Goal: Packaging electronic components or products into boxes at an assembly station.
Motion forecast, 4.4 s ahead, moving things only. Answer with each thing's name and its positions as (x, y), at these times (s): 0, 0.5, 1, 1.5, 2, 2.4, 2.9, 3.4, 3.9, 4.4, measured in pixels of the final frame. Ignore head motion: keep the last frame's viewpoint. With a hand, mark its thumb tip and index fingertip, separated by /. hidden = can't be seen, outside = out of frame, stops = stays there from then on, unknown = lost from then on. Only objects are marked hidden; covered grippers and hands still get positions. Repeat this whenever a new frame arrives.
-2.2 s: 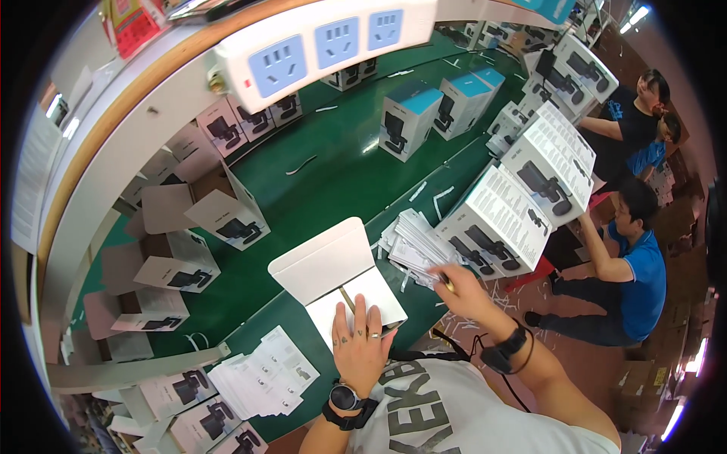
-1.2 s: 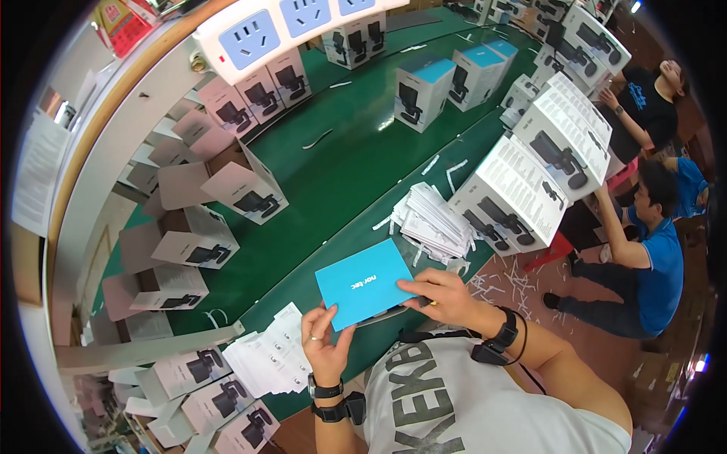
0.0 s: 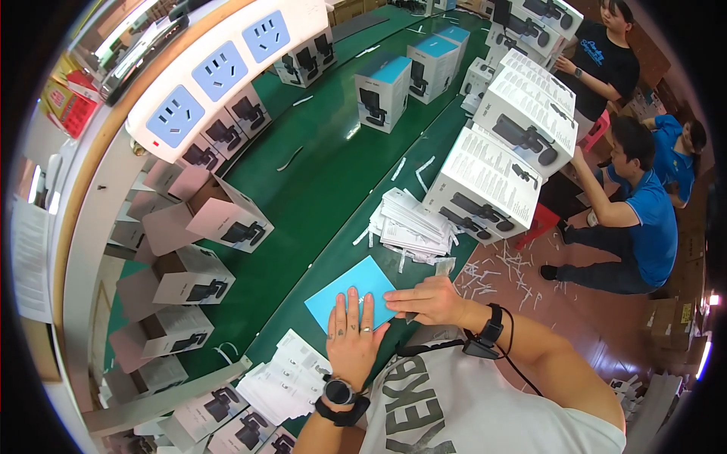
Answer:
white product box with blue lid: (353, 299) (360, 286) (381, 148) (377, 84) (357, 118) stops
white product box with blue lid: (228, 216) (228, 216) (228, 216) (228, 216) (259, 226) (357, 296) (357, 302) (346, 305) (337, 308) hidden
small yellow tool: (402, 308) (393, 306) (458, 289) (468, 284) (416, 250) hidden hidden hidden (376, 286) (359, 269)
white instruction leaflet: hidden hidden hidden hidden hidden (277, 386) (284, 354) (304, 357) hidden hidden
left hand: (383, 323)/(363, 294) (367, 327)/(341, 288) (329, 178)/(303, 147) (349, 116)/(329, 98) (248, 268)/(258, 256) (269, 385)/(259, 385) (298, 356)/(295, 358) (318, 356)/(276, 357) (358, 332)/(313, 317) unknown
right hand: (402, 314)/(393, 306) (380, 314)/(382, 301) (444, 287)/(436, 286) (460, 294)/(456, 295) (401, 267)/(402, 253) (376, 292)/(371, 271) (372, 305)/(373, 280) (367, 309)/(365, 279) (360, 301)/(361, 284) (352, 273)/(350, 267)

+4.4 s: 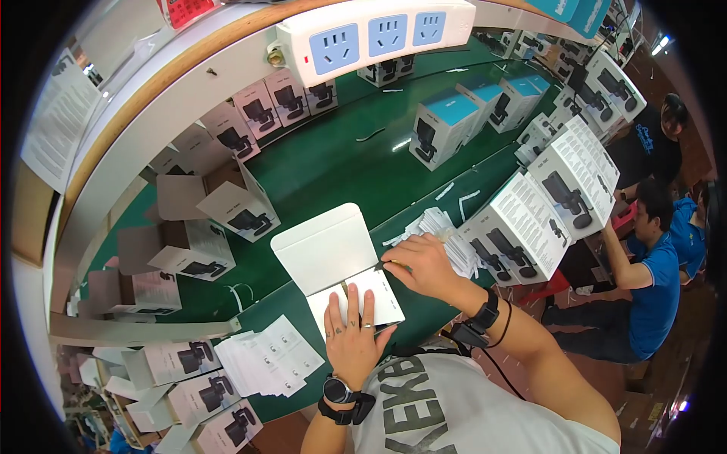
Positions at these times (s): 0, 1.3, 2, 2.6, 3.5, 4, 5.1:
white product box with blue lid: hidden (357, 303) (357, 302) (365, 314) (354, 311) (357, 311) (399, 145)
small yellow tool: (398, 267) (404, 260) (458, 298) (428, 299) (411, 331) (400, 349) (473, 311)
right hand: (390, 269)/(390, 262) (392, 270)/(395, 264) (441, 308)/(441, 301) (407, 310)/(389, 297) (399, 332)/(389, 312) (395, 342)/(383, 325) (458, 312)/(452, 314)

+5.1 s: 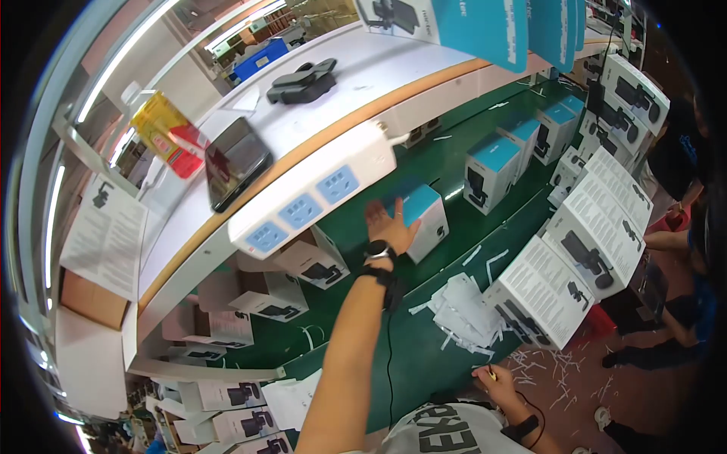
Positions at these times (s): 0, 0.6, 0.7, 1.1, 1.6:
white product box with blue lid: (418, 222) (425, 207) stops
white product box with blue lid: (311, 258) (313, 269) (333, 268) (380, 358) (407, 348)
small yellow tool: (492, 372) (456, 362) (445, 346) (425, 362) (484, 348)
left hand: (412, 227)/(391, 208) (299, 282)/(298, 273) (310, 310)/(317, 300) (336, 396)/(341, 381) (325, 405)/(311, 404)
right hand: (477, 373)/(473, 375) (446, 367)/(443, 360) (431, 354)/(430, 343) (415, 363)/(411, 354) (477, 346)/(480, 337)

